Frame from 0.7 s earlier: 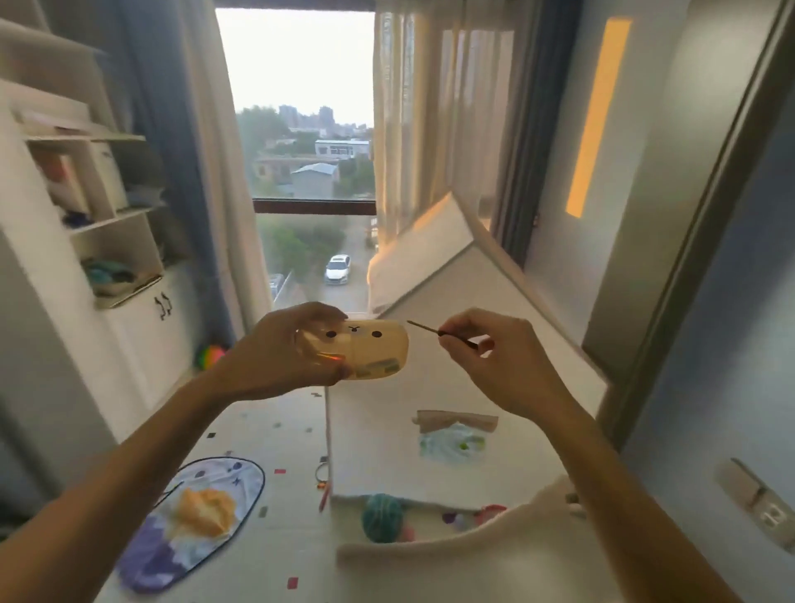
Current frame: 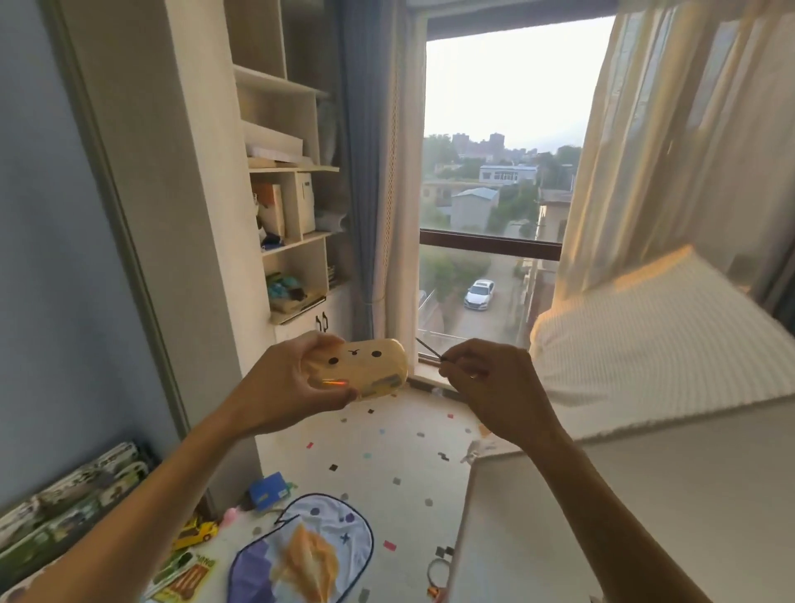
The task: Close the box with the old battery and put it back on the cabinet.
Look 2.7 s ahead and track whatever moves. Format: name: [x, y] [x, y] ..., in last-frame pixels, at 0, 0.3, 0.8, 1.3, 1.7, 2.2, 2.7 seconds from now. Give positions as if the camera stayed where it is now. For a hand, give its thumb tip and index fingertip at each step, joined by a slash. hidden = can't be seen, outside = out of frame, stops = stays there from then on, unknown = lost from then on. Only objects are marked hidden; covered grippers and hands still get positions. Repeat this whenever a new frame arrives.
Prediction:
yellow bear-face plastic box: [356, 369] [358, 312] [361, 244] [383, 222] [379, 212] [335, 211] [312, 228]
small black screwdriver: [445, 361] [426, 316] [404, 249] [415, 225] [404, 212] [354, 209] [323, 223]
left hand: [356, 397]/[345, 341] [358, 327]/[349, 294] [360, 250]/[360, 237] [384, 225]/[381, 217] [381, 216]/[377, 207] [339, 214]/[331, 206] [318, 229]/[308, 227]
right hand: [447, 367]/[442, 364] [428, 319]/[423, 316] [405, 250]/[403, 250] [416, 227]/[414, 225] [405, 214]/[403, 213] [355, 209]/[354, 210] [323, 223]/[324, 224]

